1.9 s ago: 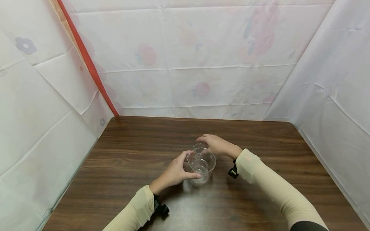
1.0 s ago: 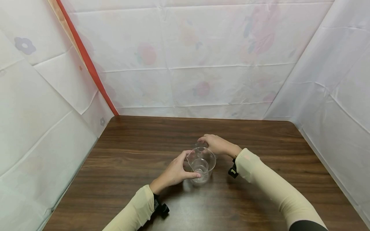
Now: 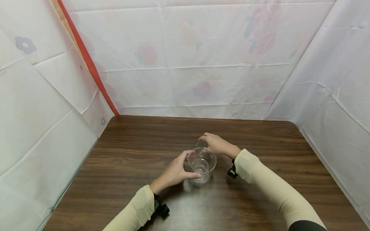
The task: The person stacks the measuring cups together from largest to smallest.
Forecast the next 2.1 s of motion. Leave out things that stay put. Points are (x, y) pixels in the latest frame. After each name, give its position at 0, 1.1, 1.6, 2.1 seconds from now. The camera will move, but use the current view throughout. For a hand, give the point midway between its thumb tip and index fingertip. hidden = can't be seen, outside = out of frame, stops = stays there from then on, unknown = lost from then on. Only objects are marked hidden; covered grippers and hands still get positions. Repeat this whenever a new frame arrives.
small clear measuring cup: (201, 147) (206, 141) (209, 138) (211, 135)
right hand: (194, 147) (198, 140) (201, 136) (202, 134)

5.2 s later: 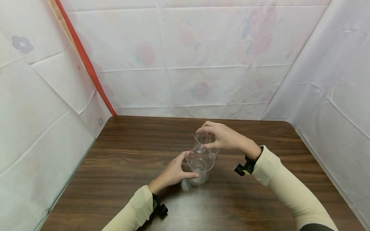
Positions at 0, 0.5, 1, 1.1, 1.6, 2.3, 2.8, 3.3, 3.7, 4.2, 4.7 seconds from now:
small clear measuring cup: (201, 142) (201, 146) (200, 149) (200, 150) (200, 153) (199, 156) (199, 159) (198, 162) (198, 163) (198, 165) (198, 166)
right hand: (194, 141) (192, 146) (192, 148) (192, 149) (191, 152) (190, 156) (189, 159) (188, 162) (189, 163) (188, 165) (188, 167)

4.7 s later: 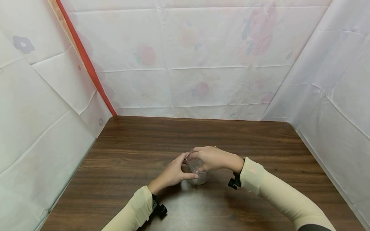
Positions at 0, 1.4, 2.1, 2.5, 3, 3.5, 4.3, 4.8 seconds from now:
right hand: (188, 167) (187, 169) (187, 168) (188, 169) (189, 166) (188, 165) (191, 154) (196, 147)

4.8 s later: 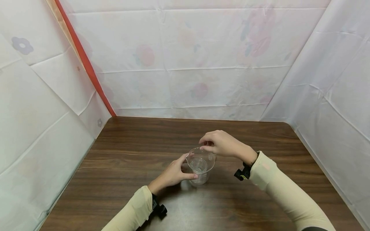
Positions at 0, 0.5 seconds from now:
right hand: (195, 148) (202, 142)

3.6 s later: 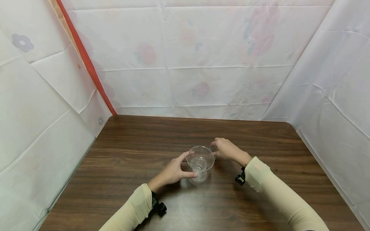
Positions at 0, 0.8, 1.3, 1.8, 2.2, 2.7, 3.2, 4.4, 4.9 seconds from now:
smallest clear measuring cup: (213, 151) (214, 151) (214, 150) (215, 148) (215, 147) (216, 145) (217, 141) (217, 137) (214, 138)
right hand: (206, 151) (205, 152) (207, 150) (208, 148) (208, 147) (208, 145) (209, 141) (209, 137) (208, 137)

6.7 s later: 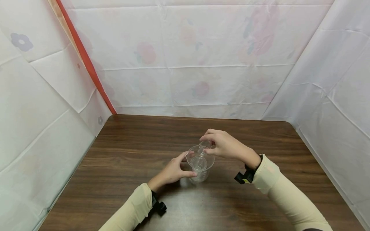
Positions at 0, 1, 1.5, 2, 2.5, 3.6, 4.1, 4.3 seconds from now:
smallest clear measuring cup: (205, 148) (202, 153) (200, 156) (200, 158) (200, 158) (198, 163) stops
right hand: (197, 147) (193, 153) (191, 156) (191, 157) (191, 158) (188, 164) stops

